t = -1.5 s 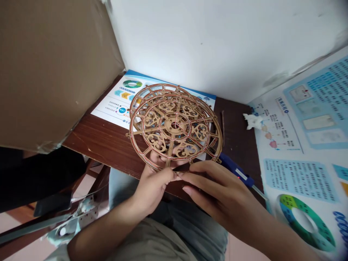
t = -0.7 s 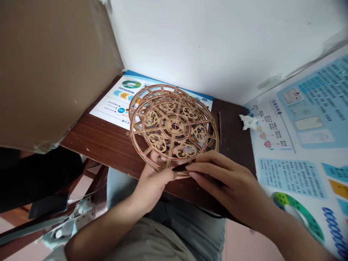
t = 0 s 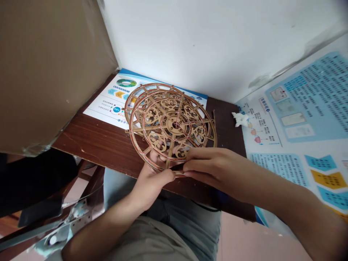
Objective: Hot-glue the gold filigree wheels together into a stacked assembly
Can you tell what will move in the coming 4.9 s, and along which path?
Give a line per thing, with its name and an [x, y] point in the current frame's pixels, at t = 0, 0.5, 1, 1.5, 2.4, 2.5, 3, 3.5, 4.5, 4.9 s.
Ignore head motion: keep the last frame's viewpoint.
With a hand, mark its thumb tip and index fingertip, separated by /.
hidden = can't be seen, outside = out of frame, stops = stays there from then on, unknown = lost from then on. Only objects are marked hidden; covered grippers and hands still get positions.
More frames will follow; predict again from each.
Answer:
left hand: [179, 175]/[172, 142] [181, 176]/[174, 143] [179, 176]/[174, 145] [179, 175]/[174, 145] [180, 177]/[174, 146] [179, 177]/[174, 148] [180, 179]/[175, 147] [181, 178]/[176, 148] [184, 185]/[177, 159] [183, 184]/[179, 149]
right hand: [183, 172]/[186, 181] [201, 175]/[197, 184] [189, 174]/[186, 183] [191, 176]/[191, 182] [200, 176]/[195, 185] [201, 179]/[196, 186] [187, 180]/[191, 186] [187, 180]/[191, 187] [180, 182]/[185, 187] [188, 178]/[184, 183]

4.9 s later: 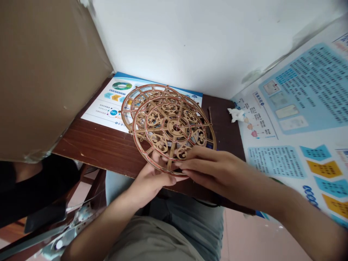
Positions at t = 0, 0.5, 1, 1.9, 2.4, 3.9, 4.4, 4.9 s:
gold filigree wheel with red wires: [175, 132] [177, 131] [176, 130] [173, 130] [175, 128] [179, 125] stops
left hand: [180, 181]/[175, 147] [181, 183]/[174, 158] [181, 183]/[174, 161] [179, 174]/[174, 149] [178, 176]/[174, 154] [190, 178]/[181, 138] [191, 179]/[183, 142] [189, 178]/[185, 144]
right hand: [185, 175]/[182, 180] [182, 175]/[181, 182] [179, 175]/[182, 184] [186, 179]/[178, 177] [182, 180]/[176, 182] [192, 176]/[184, 179] [182, 173]/[182, 184] [182, 173]/[184, 186]

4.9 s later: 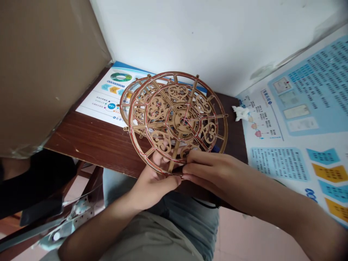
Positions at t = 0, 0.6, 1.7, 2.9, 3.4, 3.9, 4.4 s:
gold filigree wheel with red wires: [179, 122] [179, 120] [179, 125] [182, 127] [182, 131] stops
left hand: [191, 180]/[187, 143] [191, 179]/[181, 138] [186, 177]/[180, 140] [189, 178]/[181, 137] [190, 182]/[180, 137] [189, 183]/[180, 135] [190, 182]/[183, 138]
right hand: [184, 174]/[185, 187] [186, 174]/[189, 185] [198, 179]/[188, 178] unknown

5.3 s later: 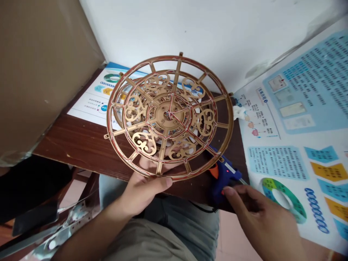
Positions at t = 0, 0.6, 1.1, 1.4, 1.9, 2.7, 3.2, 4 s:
gold filigree wheel with red wires: [170, 117] [156, 114] [147, 107] [149, 106] [149, 105] [151, 108] [153, 108] [154, 110]
blue hot glue gun: [224, 176] [268, 199] [231, 188] [226, 188] [225, 188] [225, 191] [221, 194] [219, 194]
left hand: [175, 179]/[161, 133] [170, 172]/[151, 127] [174, 168]/[158, 131] [172, 168]/[160, 137] [172, 167]/[161, 139] [175, 166]/[165, 139] [175, 166]/[167, 140] [177, 167]/[160, 133]
right hand: [220, 183]/[231, 202] [255, 206]/[240, 197] [214, 186]/[209, 194] [208, 190]/[205, 194] [207, 188]/[210, 204] [208, 188]/[201, 193] [201, 192]/[197, 193] [202, 191]/[197, 192]

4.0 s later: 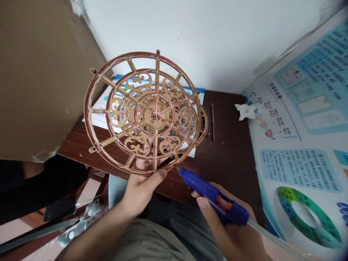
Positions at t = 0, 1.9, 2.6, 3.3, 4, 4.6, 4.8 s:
gold filigree wheel with red wires: [148, 114] [150, 123] [157, 125] [156, 124] [160, 125] stops
blue hot glue gun: [214, 198] [221, 178] [223, 169] stops
left hand: [170, 167]/[155, 135] [162, 167]/[149, 130] [167, 184]/[162, 138] [169, 184]/[164, 135] [159, 175]/[161, 134] stops
right hand: [197, 194]/[193, 195] [220, 187]/[213, 180] [168, 173]/[170, 179] [167, 189]/[157, 182] [180, 197]/[167, 185] [192, 183]/[180, 171] [190, 184]/[181, 171]

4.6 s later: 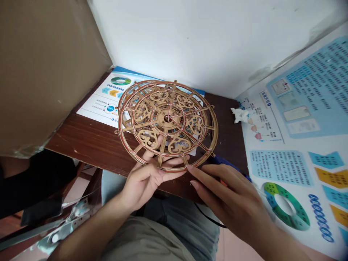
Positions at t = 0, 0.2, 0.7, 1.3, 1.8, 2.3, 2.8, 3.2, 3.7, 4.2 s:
gold filigree wheel with red wires: [168, 124] [168, 124] [167, 122] [168, 124] [168, 125] [163, 120] [161, 117] [156, 117] [154, 116] [148, 112]
blue hot glue gun: [231, 167] [231, 167] [231, 167] [231, 167] [231, 167] [231, 167] [231, 167] [231, 167] [266, 187] [239, 188]
left hand: [165, 172]/[165, 131] [166, 172]/[165, 132] [166, 171]/[163, 132] [167, 171]/[167, 130] [165, 173]/[165, 132] [177, 174]/[167, 136] [179, 172]/[163, 167] [171, 165]/[162, 139] [171, 166]/[160, 135] [173, 162]/[169, 145]
right hand: [198, 181]/[187, 169] [197, 182]/[188, 170] [193, 187]/[186, 169] [195, 181]/[186, 170] [192, 166]/[187, 167] [182, 163]/[183, 172] [176, 165]/[174, 174] [238, 190]/[242, 201] [248, 187]/[233, 192] [223, 183]/[206, 187]

